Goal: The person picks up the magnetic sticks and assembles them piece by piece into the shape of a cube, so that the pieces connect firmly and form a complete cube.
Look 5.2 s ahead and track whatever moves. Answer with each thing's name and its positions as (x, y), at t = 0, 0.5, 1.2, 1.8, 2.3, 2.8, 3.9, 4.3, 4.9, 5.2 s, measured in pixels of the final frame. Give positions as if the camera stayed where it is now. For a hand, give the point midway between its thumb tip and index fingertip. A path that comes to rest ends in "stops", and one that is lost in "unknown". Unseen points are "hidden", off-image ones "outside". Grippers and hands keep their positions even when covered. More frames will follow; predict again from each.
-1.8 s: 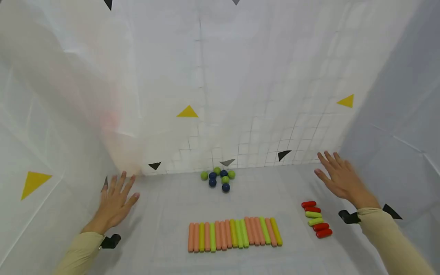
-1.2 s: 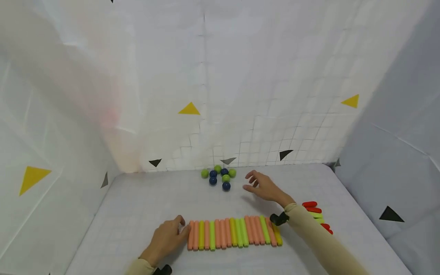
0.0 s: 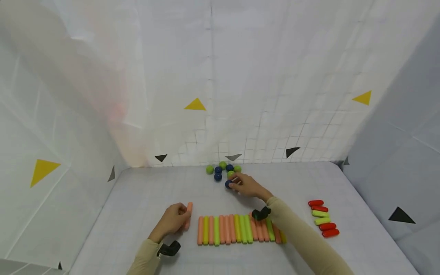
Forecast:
long pink magnetic stick: (188, 215) (205, 201) stops
long pink magnetic stick: (211, 230) (211, 230) (211, 230) (211, 230) (211, 230) (212, 219) (220, 185) (219, 186) (216, 186) (216, 187)
dark blue magnetic ball: (228, 184) (217, 184) (210, 185) (204, 185) stops
left hand: (194, 215) (211, 201) (213, 199) (209, 198) stops
right hand: (233, 183) (222, 183) (218, 184) (216, 215) (214, 223) (218, 210) (231, 184) (231, 183) (220, 176) (220, 177)

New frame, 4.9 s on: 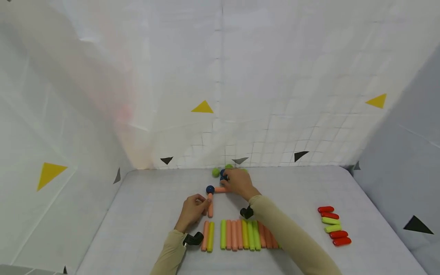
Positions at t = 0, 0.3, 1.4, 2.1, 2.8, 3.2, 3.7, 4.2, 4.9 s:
dark blue magnetic ball: (223, 179) (223, 180) (242, 187) (241, 187) (237, 187) (235, 186) stops
left hand: (213, 202) (213, 202) (214, 187) (220, 190) (219, 191) (217, 190) (213, 189) stops
right hand: (227, 180) (227, 181) (245, 187) (244, 188) (241, 188) (243, 191) (220, 226) (215, 233) (217, 231)

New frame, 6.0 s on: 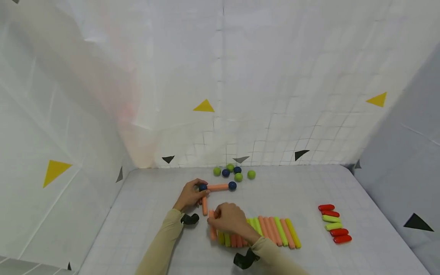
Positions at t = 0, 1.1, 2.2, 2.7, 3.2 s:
long pink magnetic stick: (212, 225) (234, 201) stops
dark blue magnetic ball: (225, 173) (225, 173) (225, 173) (224, 173) (234, 178)
right hand: (217, 221) (238, 197) (229, 174) (228, 172) (238, 178)

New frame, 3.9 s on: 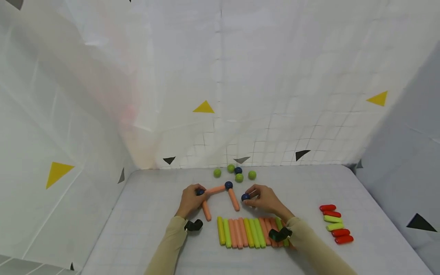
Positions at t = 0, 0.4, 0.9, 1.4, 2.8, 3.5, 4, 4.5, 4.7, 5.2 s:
long pink magnetic stick: (214, 189) (203, 191) (196, 191) (197, 192) stops
long pink magnetic stick: (234, 199) (224, 194) (214, 185) stops
dark blue magnetic ball: (200, 192) (189, 197) (187, 201) hidden (196, 210) (197, 212) (197, 209) (196, 207) stops
dark blue magnetic ball: (228, 185) (215, 183) (201, 179) stops
dark blue magnetic ball: (245, 198) (243, 199) (236, 194) (233, 189) (227, 185) stops
left hand: (212, 193) (201, 197) (196, 200) (198, 200) (202, 203) (203, 203) (204, 203) (205, 203) (208, 205) (209, 207)
right hand: (250, 199) (247, 199) (241, 196) (235, 190) (228, 187) (228, 185) (230, 186) (237, 185) (235, 198) (236, 225)

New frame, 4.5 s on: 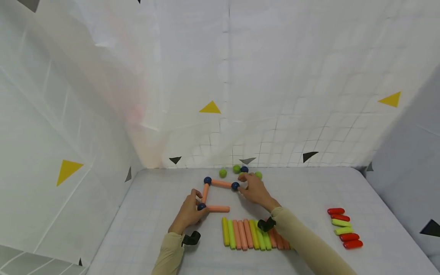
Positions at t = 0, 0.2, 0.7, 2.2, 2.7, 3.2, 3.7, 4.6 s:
long pink magnetic stick: (237, 235) (237, 235) (237, 235) (238, 207) (236, 200) stops
right hand: (242, 185) (240, 198) (241, 226) (242, 202) (241, 196) (241, 192) (247, 183) (247, 170)

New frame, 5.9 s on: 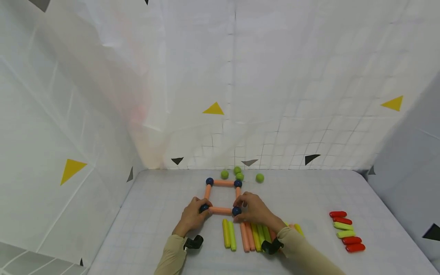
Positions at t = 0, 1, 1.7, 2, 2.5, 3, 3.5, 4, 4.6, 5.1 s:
long pink magnetic stick: (220, 210) (221, 210) (227, 209) (232, 208) stops
long pink magnetic stick: (208, 193) (207, 194) (212, 193) (216, 193) stops
long pink magnetic stick: (223, 183) (224, 183) (228, 182) (232, 181) stops
long pink magnetic stick: (239, 195) (238, 197) (242, 195) (247, 195) stops
long pink magnetic stick: (245, 237) (245, 237) (245, 237) (245, 237) (245, 237) (245, 237) (245, 237) (245, 236) (245, 229) (246, 192)
dark blue magnetic ball: (204, 207) (205, 207) (210, 207) (216, 207) stops
dark blue magnetic ball: (210, 182) (209, 181) (213, 181) (218, 181) stops
dark blue magnetic ball: (238, 183) (238, 183) (241, 181) (246, 181) stops
dark blue magnetic ball: (236, 211) (237, 212) (243, 210) (248, 208) stops
right hand: (238, 214) (239, 200) (248, 204) (254, 203) (259, 201) (269, 182) (256, 205) (242, 229) (248, 219) (255, 188)

